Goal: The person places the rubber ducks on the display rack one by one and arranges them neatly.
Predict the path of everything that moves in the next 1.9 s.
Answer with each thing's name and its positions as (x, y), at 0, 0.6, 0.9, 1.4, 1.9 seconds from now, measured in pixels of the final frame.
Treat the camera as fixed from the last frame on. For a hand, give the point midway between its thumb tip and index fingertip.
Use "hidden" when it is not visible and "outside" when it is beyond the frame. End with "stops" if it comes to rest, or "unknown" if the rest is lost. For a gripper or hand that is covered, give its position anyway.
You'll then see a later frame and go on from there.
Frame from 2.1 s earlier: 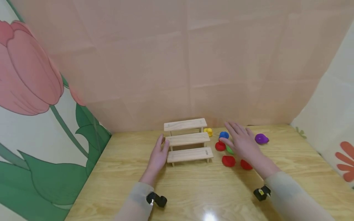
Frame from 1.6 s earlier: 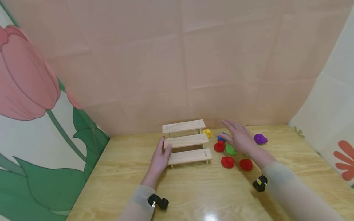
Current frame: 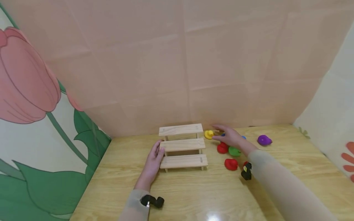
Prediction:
yellow rubber duck: (209, 134) (209, 134) (209, 135) (213, 135) (218, 130)

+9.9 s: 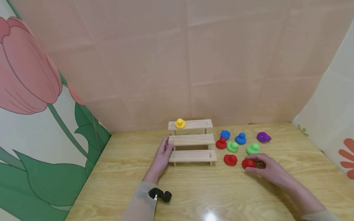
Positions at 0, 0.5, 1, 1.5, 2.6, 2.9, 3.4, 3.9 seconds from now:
red rubber duck: (248, 164) (251, 162) (247, 151) (235, 140) (206, 125) (201, 125) (196, 124) (193, 123)
right hand: (252, 163) (256, 161) (253, 151) (242, 140) (212, 126) (206, 125) (201, 124) (198, 123)

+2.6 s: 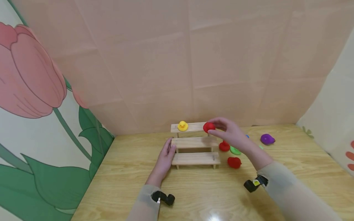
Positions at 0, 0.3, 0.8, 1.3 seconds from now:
red rubber duck: (209, 128) (204, 127) (199, 126) (196, 125)
right hand: (215, 128) (209, 128) (204, 126) (201, 125)

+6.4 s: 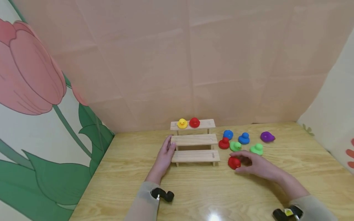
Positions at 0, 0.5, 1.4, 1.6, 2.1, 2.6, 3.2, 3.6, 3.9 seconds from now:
red rubber duck: (235, 163) (235, 163) (236, 160) (238, 156) (230, 140) (221, 128) (214, 122) (209, 120) hidden
right hand: (239, 162) (240, 163) (242, 161) (243, 156) (236, 141) (227, 129) (219, 122) (215, 121) unknown

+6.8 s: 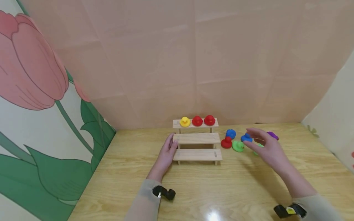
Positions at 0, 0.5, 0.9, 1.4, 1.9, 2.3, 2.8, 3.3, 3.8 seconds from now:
green rubber duck: (257, 150) (257, 150) (257, 150) (260, 150) (260, 153) (258, 156) (254, 158) (255, 158) (259, 151)
right hand: (252, 136) (264, 140) (267, 144) (267, 146) (266, 149) (265, 153) (264, 158) (264, 157) (266, 151)

